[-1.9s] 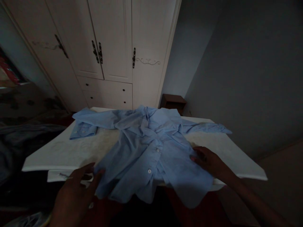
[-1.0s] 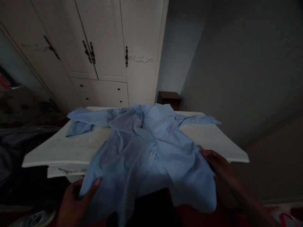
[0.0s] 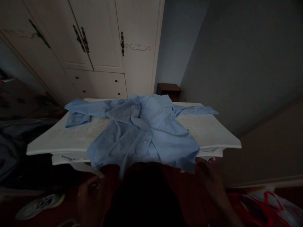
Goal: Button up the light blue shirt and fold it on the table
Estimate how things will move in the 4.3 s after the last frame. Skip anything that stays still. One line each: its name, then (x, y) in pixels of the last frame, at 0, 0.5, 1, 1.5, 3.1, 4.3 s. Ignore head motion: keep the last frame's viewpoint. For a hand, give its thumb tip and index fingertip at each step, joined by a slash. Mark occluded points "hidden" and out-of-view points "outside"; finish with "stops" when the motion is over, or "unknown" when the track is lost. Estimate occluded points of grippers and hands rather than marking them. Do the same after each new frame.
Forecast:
light blue button-up shirt: (144, 132) (144, 132) (145, 133) (146, 136) (139, 139) (147, 133)
left hand: (103, 180)/(98, 178) (133, 169)/(123, 167) (125, 176)/(124, 170) (144, 193)/(143, 185) (80, 172)/(82, 169) unknown
right hand: (196, 166)/(196, 160) (154, 169)/(157, 159) (157, 159)/(158, 158) (155, 157)/(159, 156) (151, 99)/(152, 100) (160, 92)/(167, 94)

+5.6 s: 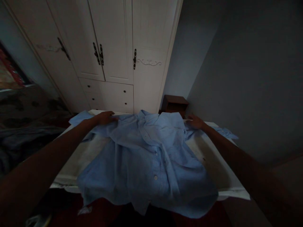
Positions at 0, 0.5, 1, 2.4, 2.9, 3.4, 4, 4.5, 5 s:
light blue button-up shirt: (151, 156) (147, 154) (146, 156) (145, 154) (144, 154) (145, 154) (147, 154) (145, 155) (145, 150)
left hand: (117, 118)/(115, 114) (95, 104)/(91, 108) (118, 112)/(121, 107) (135, 118)/(138, 117) (135, 120)/(139, 120) (149, 159)/(145, 154) (144, 161)/(141, 161) (145, 167)/(146, 169) (138, 212)/(136, 217)
right hand: (185, 120)/(185, 118) (190, 123)/(187, 125) (184, 117)/(179, 113) (140, 118)/(140, 116) (148, 132)/(148, 129) (157, 152)/(158, 145) (157, 141)/(161, 140) (140, 139)/(142, 142) (151, 177)/(153, 177)

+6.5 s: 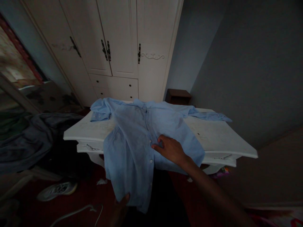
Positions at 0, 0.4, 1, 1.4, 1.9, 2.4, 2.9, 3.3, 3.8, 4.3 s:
left hand: (128, 191)/(127, 187) (137, 200)/(137, 195) (121, 189)/(128, 186) (109, 169)/(113, 167) (89, 179)/(90, 180) (102, 181)/(100, 180) (138, 114)/(139, 114) (140, 107)/(143, 103) (145, 100)/(145, 100) (145, 103)/(147, 103)
right hand: (152, 146)/(158, 143) (148, 165)/(156, 170) (158, 180)/(156, 178) (160, 174)/(156, 171) (161, 160)/(160, 164) (163, 151)/(167, 163) (145, 109)/(146, 108) (149, 108)/(143, 100) (152, 102)/(151, 101) (149, 108)/(147, 107)

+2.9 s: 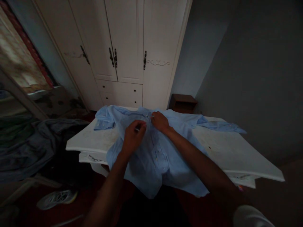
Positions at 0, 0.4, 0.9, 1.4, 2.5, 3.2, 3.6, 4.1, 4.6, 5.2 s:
left hand: (144, 125)/(145, 124) (145, 115)/(148, 111) (150, 107)/(150, 107) (150, 111)/(152, 110) (152, 109)/(152, 109) (149, 110)/(148, 104) (149, 124)/(149, 121) (140, 195)/(142, 192) (155, 196)/(150, 187) (159, 183)/(155, 182)
right hand: (151, 117)/(151, 116) (154, 116)/(148, 108) (158, 110)/(156, 108) (154, 116)/(153, 115) (158, 111)/(158, 111) (159, 115)/(159, 105) (160, 128)/(156, 116) (180, 181)/(176, 179) (167, 193)/(166, 184) (161, 186)/(160, 185)

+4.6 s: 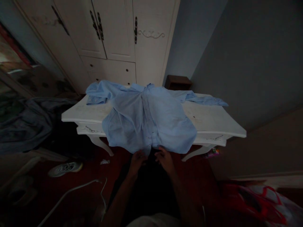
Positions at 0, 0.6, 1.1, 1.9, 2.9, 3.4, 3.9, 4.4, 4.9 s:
left hand: (146, 155)/(143, 151) (150, 146)/(147, 146) (149, 149)/(149, 149) (149, 146)/(142, 144) (152, 147)/(153, 146) (157, 148)/(159, 148) (122, 113)/(121, 109) (136, 96)/(136, 93) (137, 86)/(136, 88)
right hand: (157, 153)/(156, 148) (152, 149)/(151, 149) (162, 150)/(165, 151) (170, 166)/(170, 170) (155, 149)/(156, 146) (157, 148)/(158, 145) (174, 119)/(172, 116) (162, 97)/(163, 92) (161, 89)/(161, 89)

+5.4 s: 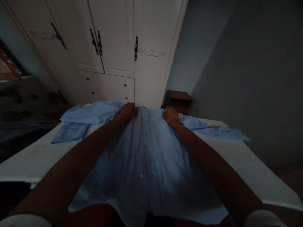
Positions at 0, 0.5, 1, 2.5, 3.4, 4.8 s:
light blue button-up shirt: (147, 146) (146, 153) (146, 153) (146, 161) (147, 159) (146, 163)
left hand: (135, 110)/(134, 108) (143, 135)/(142, 132) outside/(129, 221) (145, 223)/(147, 221) (151, 225)/(153, 221) (153, 224)/(154, 222)
right hand: (166, 112)/(165, 111) (152, 140)/(151, 142) (158, 213)/(157, 217) outside (154, 224)/(153, 215) outside/(154, 218)

